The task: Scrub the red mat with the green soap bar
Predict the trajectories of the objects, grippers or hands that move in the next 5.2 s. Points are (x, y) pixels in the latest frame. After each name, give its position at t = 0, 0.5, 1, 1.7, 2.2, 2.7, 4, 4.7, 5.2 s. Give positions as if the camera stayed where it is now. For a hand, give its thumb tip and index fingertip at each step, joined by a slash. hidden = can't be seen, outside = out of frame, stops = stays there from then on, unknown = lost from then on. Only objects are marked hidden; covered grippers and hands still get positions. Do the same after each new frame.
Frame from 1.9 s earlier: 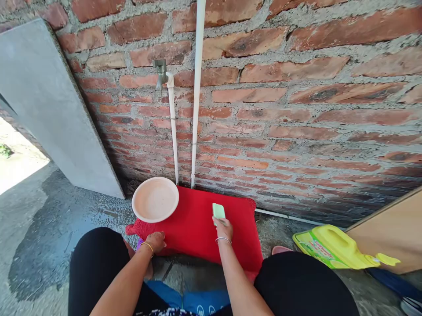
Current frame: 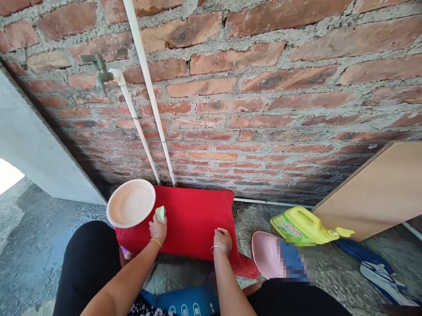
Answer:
light green soap bar: (160, 214) (177, 212) (200, 218) (187, 203) (197, 204) (201, 209) (170, 252) (187, 234) (176, 228)
left hand: (166, 218)/(157, 215) (180, 218)/(175, 213) (197, 224)/(194, 216) (188, 209)/(185, 204) (196, 210)/(193, 204) (202, 216)/(200, 212) (166, 259)/(170, 246) (157, 238)/(153, 232) (158, 238)/(153, 232)
right hand: (216, 230)/(216, 229) (217, 230)/(217, 230) (217, 231)/(216, 230) (216, 231)/(215, 230) (215, 231)/(214, 230) (216, 231)/(214, 230) (166, 262)/(167, 244) (184, 243)/(188, 231) (177, 240)/(177, 228)

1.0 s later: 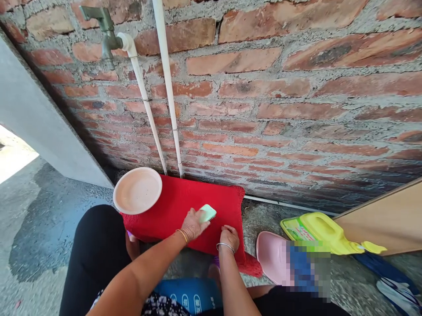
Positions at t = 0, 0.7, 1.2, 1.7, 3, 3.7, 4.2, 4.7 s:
light green soap bar: (207, 213) (194, 196) (205, 199) (209, 204) (174, 243) (192, 227) (181, 220) (204, 214)
left hand: (204, 219)/(200, 211) (195, 203)/(192, 197) (203, 205)/(200, 198) (209, 212)/(208, 207) (170, 251)/(174, 238) (162, 228)/(157, 220) stops
right hand: (223, 227)/(223, 226) (222, 227)/(221, 226) (222, 227)/(220, 226) (223, 227)/(221, 226) (170, 253)/(171, 235) (188, 236)/(193, 224) (181, 232)/(182, 220) (197, 220)/(204, 216)

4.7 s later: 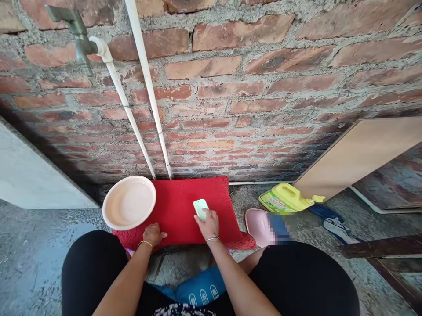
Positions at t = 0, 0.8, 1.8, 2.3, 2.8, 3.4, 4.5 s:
light green soap bar: (201, 209) (185, 213) (222, 210) (205, 212) (194, 216) (190, 212) (208, 202)
right hand: (197, 216)/(201, 210) (185, 223)/(186, 216) (216, 214)/(221, 212) (205, 221)/(207, 216) (195, 226)/(195, 220) (189, 221)/(191, 215) (204, 207)/(207, 205)

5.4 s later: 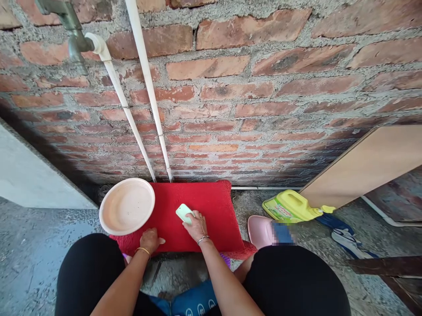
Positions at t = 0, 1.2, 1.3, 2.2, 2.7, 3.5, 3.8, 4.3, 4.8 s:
light green soap bar: (185, 213) (180, 215) (176, 219) (180, 208) (207, 204) (198, 205) (193, 205) (213, 206) (224, 208)
right hand: (184, 223)/(185, 217) (180, 226)/(181, 220) (177, 229)/(177, 222) (181, 219)/(181, 211) (200, 208)/(206, 206) (196, 211)/(200, 207) (190, 214)/(193, 208) (207, 212)/(212, 209) (217, 213)/(222, 211)

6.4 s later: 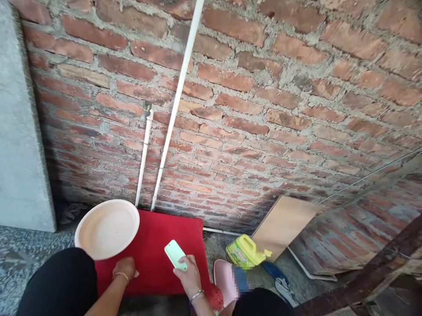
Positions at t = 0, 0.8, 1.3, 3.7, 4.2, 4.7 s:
light green soap bar: (176, 255) (203, 248) (197, 250) hidden (160, 223) (198, 237)
left hand: (131, 277)/(133, 272) (133, 271)/(130, 268) (134, 269)/(129, 265) (120, 275)/(117, 265) stops
right hand: (176, 269)/(178, 264) (196, 253)/(199, 254) (193, 258)/(195, 257) unknown

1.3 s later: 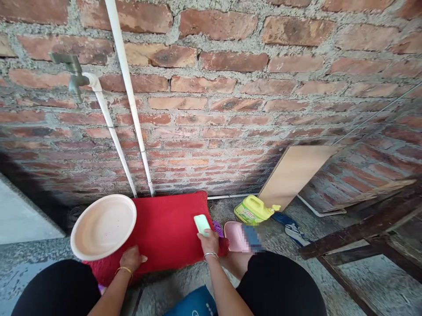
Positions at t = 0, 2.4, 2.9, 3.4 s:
light green soap bar: (202, 225) hidden (160, 208) (201, 212)
left hand: (142, 257)/(138, 254) (130, 266)/(126, 256) stops

